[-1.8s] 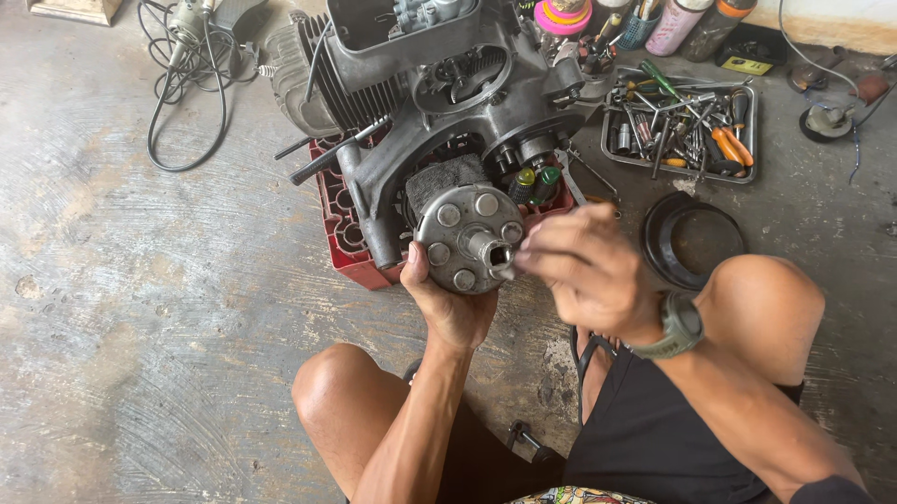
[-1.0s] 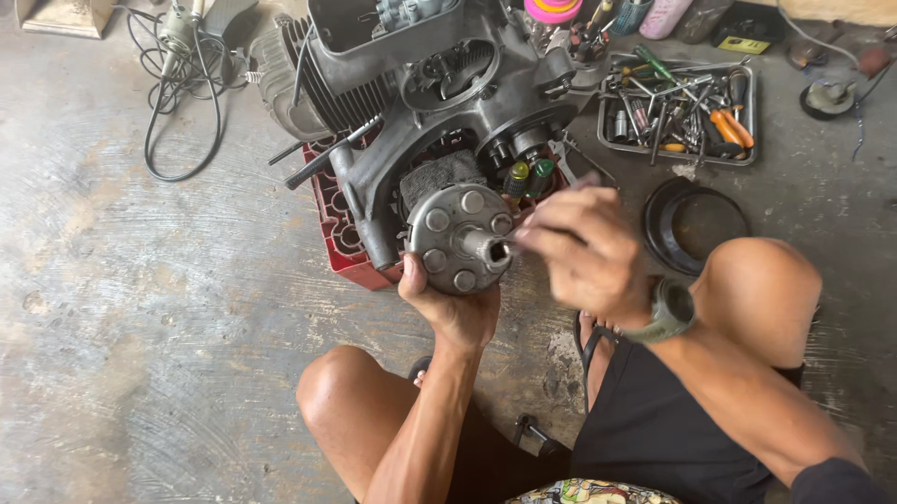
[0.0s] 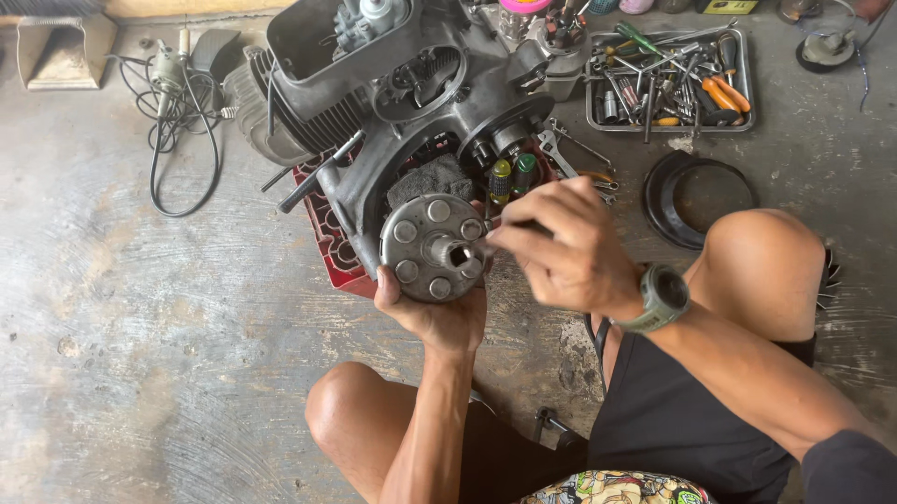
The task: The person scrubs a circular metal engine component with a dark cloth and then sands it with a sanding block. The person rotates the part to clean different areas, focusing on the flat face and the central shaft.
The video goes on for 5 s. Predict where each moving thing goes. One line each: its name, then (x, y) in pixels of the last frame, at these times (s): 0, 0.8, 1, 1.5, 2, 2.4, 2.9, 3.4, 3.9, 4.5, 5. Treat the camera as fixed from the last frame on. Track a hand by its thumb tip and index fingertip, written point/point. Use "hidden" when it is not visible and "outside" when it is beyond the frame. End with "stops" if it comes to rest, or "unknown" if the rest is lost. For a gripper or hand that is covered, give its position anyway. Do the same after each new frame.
folded dark maroon sandpaper: (524, 227) (516, 212) (512, 207) (511, 205) (516, 216) (522, 212) (525, 218) (530, 252) (513, 256) (510, 283) (516, 260)
left hand: (378, 266)/(422, 211) (372, 277)/(431, 208) (373, 276)/(442, 207) (367, 275)/(440, 205) (369, 268)/(442, 199) (369, 266)/(438, 199) (369, 268)/(447, 206) (364, 257)/(437, 202) (366, 250)/(423, 214) (360, 249)/(417, 212) (363, 240)/(426, 209)
right hand: (511, 232)/(497, 242) (515, 244)/(497, 255) (517, 239)/(496, 242) (514, 251)/(501, 256) (504, 270)/(497, 275) (512, 264)/(519, 278) (512, 277)/(521, 284) (523, 266)/(518, 258) (494, 279)/(465, 260) (487, 280)/(455, 256) (500, 286)/(468, 267)

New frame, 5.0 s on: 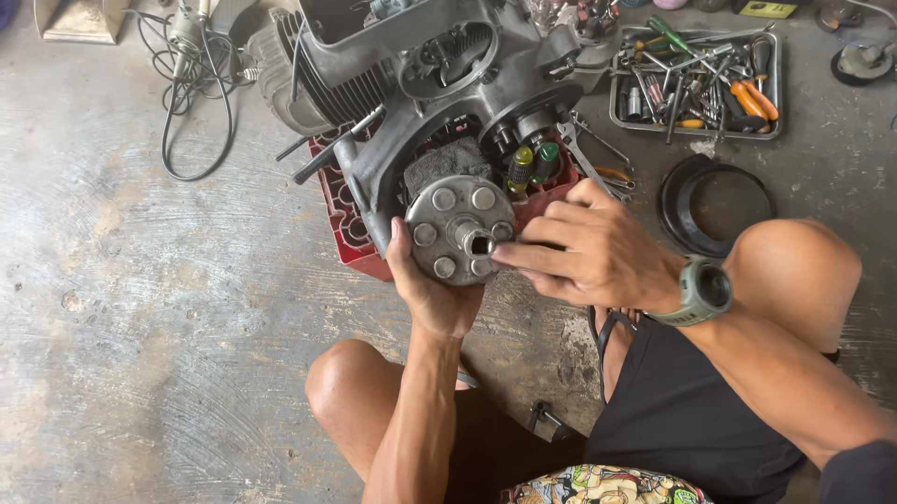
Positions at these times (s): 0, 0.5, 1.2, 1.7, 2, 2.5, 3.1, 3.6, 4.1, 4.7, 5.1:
folded dark maroon sandpaper: (541, 246) (524, 239) (520, 243) (550, 239) (535, 256) (545, 243) (548, 239) (553, 231) (564, 227) (563, 235) (561, 236)
left hand: (387, 215)/(451, 188) (390, 208)/(456, 184) (385, 223)/(449, 198) (383, 220)/(463, 192) (383, 225)/(461, 193) (388, 228)/(459, 194) (393, 235)/(443, 194) (392, 226)/(447, 193) (388, 222)/(453, 202) (383, 228)/(456, 201) (397, 235)/(464, 199)
right hand: (522, 272)/(491, 251) (527, 267)/(498, 251) (535, 275)/(506, 254) (543, 253)/(519, 246) (529, 271)/(504, 269) (536, 252)/(517, 242) (532, 248)/(506, 241) (541, 243)/(519, 239) (544, 235)/(529, 235) (558, 239)/(536, 221) (537, 231)/(527, 215)

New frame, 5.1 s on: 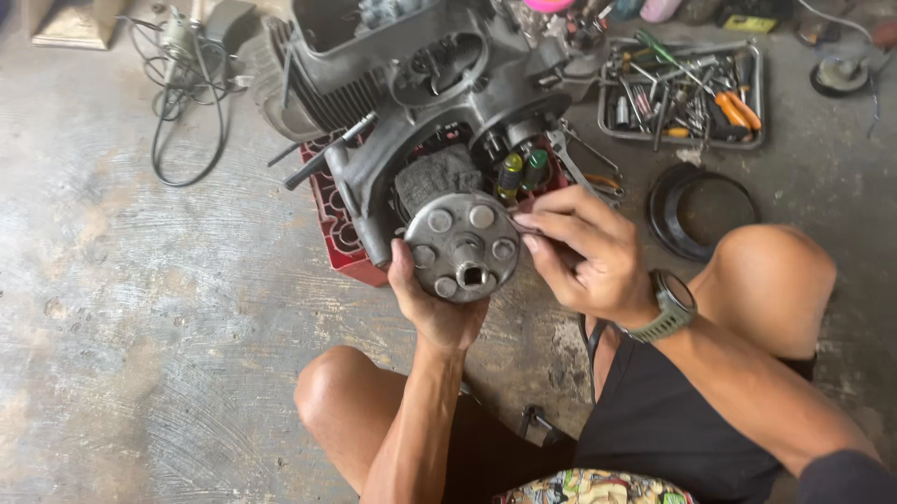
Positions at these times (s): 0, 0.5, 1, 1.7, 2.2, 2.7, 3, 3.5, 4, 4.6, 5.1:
round metal clutch assembly with central shaft: (461, 246) (460, 242) (463, 242) (461, 238) (469, 239) (469, 238) (466, 234) (459, 228) (453, 226) (459, 234) (459, 233)
folded dark maroon sandpaper: (549, 241) (549, 235) (550, 229) (543, 228) (549, 230) (550, 236) (541, 237) (535, 239) (531, 227) (526, 244) (528, 244)
left hand: (388, 240)/(454, 205) (386, 234)/(446, 195) (390, 233)/(452, 201) (393, 226)/(448, 198) (405, 223)/(456, 199) (403, 220)/(454, 198) (397, 222)/(449, 195) (387, 223)/(442, 196) (382, 226)/(435, 194) (395, 215)/(453, 193) (399, 222)/(448, 192)
right hand: (526, 236)/(516, 221) (524, 229)/(510, 216) (525, 228)/(513, 208) (524, 224)/(514, 213) (522, 225)/(523, 219) (521, 226)/(522, 217) (519, 209)/(524, 205) (516, 206)/(519, 200) (530, 230)/(527, 222) (529, 245)/(516, 249) (517, 254)/(504, 253)

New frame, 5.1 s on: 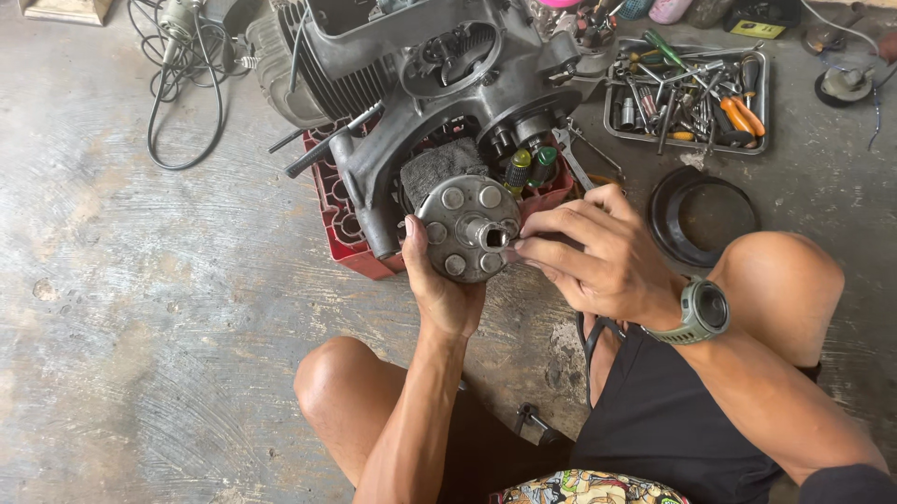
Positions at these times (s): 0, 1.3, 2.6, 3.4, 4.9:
round metal clutch assembly with central shaft: (468, 230) (448, 226) (457, 219) stops
folded dark maroon sandpaper: (540, 244) (549, 244) (529, 244) (542, 246) (535, 199)
left hand: (408, 216)/(458, 187) (378, 222)/(429, 189) (393, 213)/(444, 179) (400, 209)/(453, 185) (384, 214)/(453, 183)
right hand: (528, 253)/(515, 252) (543, 243)/(535, 236) (530, 258)/(524, 228) (538, 251)/(521, 236) (555, 200)/(536, 201)

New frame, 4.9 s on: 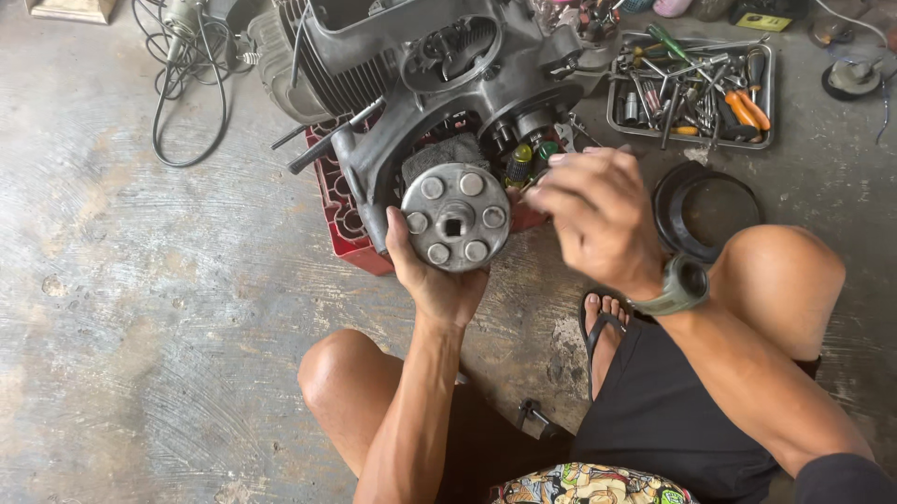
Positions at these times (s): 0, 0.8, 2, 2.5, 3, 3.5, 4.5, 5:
round metal clutch assembly with central shaft: (455, 217) (471, 219) (465, 207) (470, 216) (469, 218) (475, 223) stops
folded dark maroon sandpaper: (533, 193) (527, 231) (579, 191) (572, 213) (575, 215) (564, 223) (566, 207) (568, 199)
left hand: (382, 208)/(451, 178) (405, 204)/(468, 179) (382, 206)/(484, 163) (391, 209)/(477, 168) (396, 214)/(460, 170) (402, 213)/(466, 177) (404, 214)/(473, 179) (412, 214)/(472, 180)
right hand: (552, 193)/(533, 194) (532, 233)/(513, 236) (586, 190)/(580, 169) (560, 218)/(551, 195) (559, 219)/(545, 180) (546, 222)/(538, 215) (544, 218)/(533, 216) (552, 206)/(539, 211)

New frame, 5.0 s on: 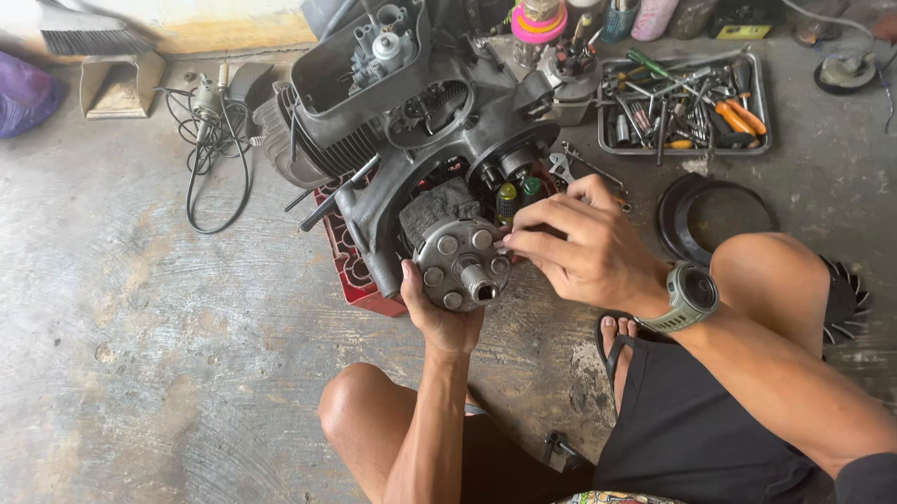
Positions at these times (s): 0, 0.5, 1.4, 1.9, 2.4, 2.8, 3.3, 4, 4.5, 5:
round metal clutch assembly with central shaft: (461, 266) (454, 257) (459, 258) (464, 259) (476, 265) (478, 264) (474, 264) (482, 264) (480, 258) (483, 243)
folded dark maroon sandpaper: (533, 234) (519, 209) (512, 241) (517, 241) (503, 225) (514, 217) (533, 215) (522, 221) (531, 219) (515, 214)
left hand: (399, 261)/(452, 223) (388, 258)/(437, 214) (395, 257)/(443, 221) (399, 257)/(450, 220) (416, 251)/(463, 219) (419, 253)/(463, 222) (414, 249)/(458, 220) (428, 247)/(468, 220) (424, 253)/(467, 230) (418, 241)/(482, 212)
right hand: (520, 242)/(506, 248) (524, 209)/(513, 202) (541, 220)/(497, 246) (521, 228)/(496, 247) (508, 223)/(499, 227) (520, 216)/(509, 218) (519, 225)/(506, 211) (516, 218)/(511, 219) (525, 226)/(512, 221) (525, 213)/(510, 212)

